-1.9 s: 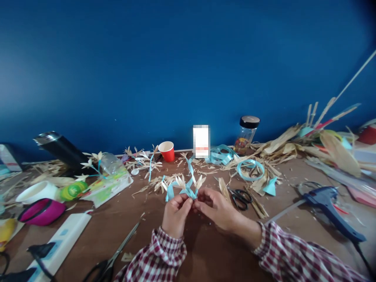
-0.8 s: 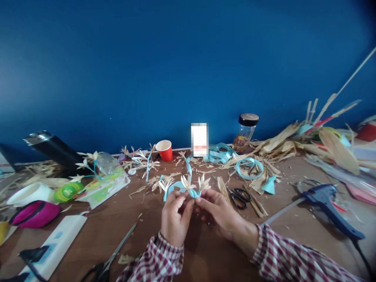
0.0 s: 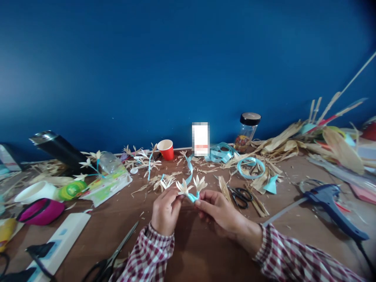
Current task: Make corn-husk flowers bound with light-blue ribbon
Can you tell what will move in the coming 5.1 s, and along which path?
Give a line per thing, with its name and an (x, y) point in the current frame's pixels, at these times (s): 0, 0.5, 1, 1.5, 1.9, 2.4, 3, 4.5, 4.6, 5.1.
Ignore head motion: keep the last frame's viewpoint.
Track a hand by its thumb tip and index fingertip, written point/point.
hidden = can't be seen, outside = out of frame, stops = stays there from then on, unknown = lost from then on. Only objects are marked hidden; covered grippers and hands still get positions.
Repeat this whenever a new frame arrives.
corn-husk flower sprig with blue-wrapped stems: (192, 193) (187, 199) (189, 199) (192, 189) (191, 189) (195, 192) (195, 193) (205, 198) (205, 197) (206, 202)
long light-blue ribbon strip: (188, 179) (185, 183) (185, 184) (179, 190) (180, 188) (178, 192) (178, 192) (184, 186) stops
left hand: (181, 196)/(186, 193) (184, 202)/(191, 202) (191, 200)/(192, 201) (196, 203)/(198, 201) (195, 200)/(196, 203) (194, 200)/(196, 207) (195, 201)/(196, 210) (203, 208)/(197, 225) (205, 208)/(195, 226) (207, 213)/(210, 223)
right hand: (195, 201)/(199, 206) (192, 208)/(196, 213) (194, 205)/(197, 210) (199, 196)/(202, 200) (199, 199)/(198, 195) (197, 199)/(200, 200) (200, 196)/(202, 202) (208, 200)/(201, 202) (208, 201)/(201, 203) (213, 215)/(202, 211)

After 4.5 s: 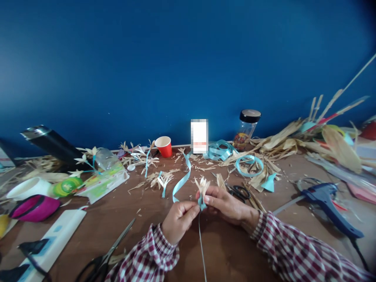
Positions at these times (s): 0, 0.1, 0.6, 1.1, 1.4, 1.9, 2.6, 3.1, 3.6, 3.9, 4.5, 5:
left hand: (200, 206)/(193, 223) (201, 206)/(192, 224) (203, 211)/(206, 221) (203, 207)/(203, 218) (204, 208)/(203, 216) (206, 211)/(208, 210) (204, 210)/(208, 216) (203, 206)/(203, 218) (201, 204)/(201, 216) (199, 202)/(199, 214) (199, 202)/(202, 212) (199, 203)/(197, 215)
right hand: (205, 197)/(198, 200) (204, 199)/(198, 201) (209, 213)/(199, 209) (203, 202)/(201, 203) (203, 198)/(199, 202) (205, 197)/(199, 201) (205, 197)/(198, 201) (204, 198)/(197, 202) (203, 200)/(194, 201) (199, 197)/(198, 202) stops

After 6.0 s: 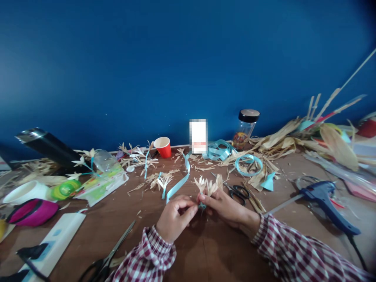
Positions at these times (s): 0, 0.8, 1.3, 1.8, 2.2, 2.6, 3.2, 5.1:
long light-blue ribbon strip: (179, 185) (177, 185) (180, 185) (181, 185) (183, 186) (182, 185) (186, 181) (191, 184)
left hand: (197, 208)/(200, 208) (193, 212)/(197, 212) (199, 212)/(200, 215) (195, 223)/(200, 213) (199, 221)/(194, 217) (195, 212)/(190, 214) (201, 210)/(200, 212) (200, 207)/(198, 213)

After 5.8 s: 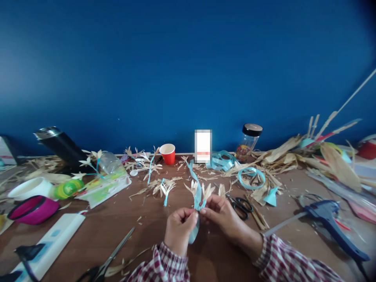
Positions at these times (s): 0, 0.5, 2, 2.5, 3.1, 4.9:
long light-blue ribbon strip: (197, 193) (196, 191) (200, 196) (201, 197) (201, 201) (203, 210)
blue hot glue gun: (328, 215) (328, 215) (328, 215) (328, 215) (328, 215) (374, 208)
right hand: (201, 210)/(205, 211) (199, 209)/(199, 207) (207, 230)/(203, 229) (218, 222)/(214, 217) (204, 211)/(208, 218) outside

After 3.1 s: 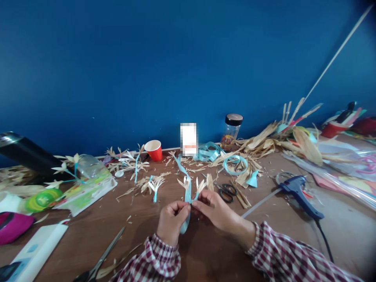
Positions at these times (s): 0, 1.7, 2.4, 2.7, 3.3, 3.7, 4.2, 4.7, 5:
corn-husk flower sprig with blue-wrapped stems: (192, 193) (186, 189) (181, 188) (171, 186) stops
long light-blue ribbon strip: (189, 193) (191, 200) (188, 198) (186, 196) (186, 201) stops
blue hot glue gun: (297, 188) (325, 178) (235, 179) (206, 191) (203, 194) stops
left hand: (189, 206)/(189, 209) (185, 201)/(183, 204) (180, 197)/(179, 201) (174, 195)/(173, 199) (174, 195)/(175, 198) stops
right hand: (191, 201)/(195, 207) (331, 191)/(331, 185) (236, 192)/(237, 201) (207, 203)/(210, 208) (204, 206)/(205, 210) (206, 205)/(208, 210) (207, 202)/(209, 214) (210, 199)/(208, 211) (210, 200)/(207, 211)

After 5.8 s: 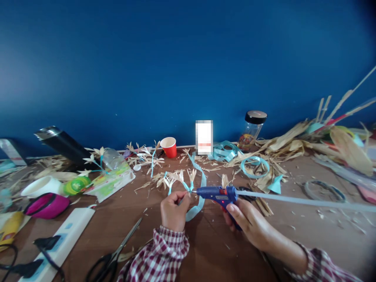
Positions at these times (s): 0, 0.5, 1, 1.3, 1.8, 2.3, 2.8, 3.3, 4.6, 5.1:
corn-husk flower sprig with blue-wrapped stems: (187, 183) (188, 183) (188, 184) (188, 184) (190, 185) (188, 184) (190, 183) (202, 187) (216, 193) (214, 198)
long light-blue ribbon strip: (201, 201) (201, 201) (201, 202) (201, 203) (201, 203) (201, 202) (204, 194) (204, 192) (204, 193) (199, 191)
blue hot glue gun: (222, 197) (223, 196) (221, 197) (221, 197) (220, 198) (223, 196) (294, 182) (331, 198) (332, 195) (332, 195)
left hand: (190, 194)/(190, 195) (190, 194)/(191, 197) (190, 194)/(190, 197) (189, 194)/(191, 197) (190, 194)/(191, 197) (188, 193)/(189, 196) (192, 194)/(189, 196) (201, 200)/(198, 206) (209, 210)/(209, 215) (204, 219)/(200, 229)
right hand: (228, 204)/(229, 220) (228, 204)/(230, 220) (227, 206)/(230, 221) (227, 206)/(231, 220) (226, 206)/(230, 221) (229, 204)/(232, 220) (297, 195)/(302, 183) (304, 195)/(305, 187) (212, 199)/(216, 203) (211, 204)/(215, 209)

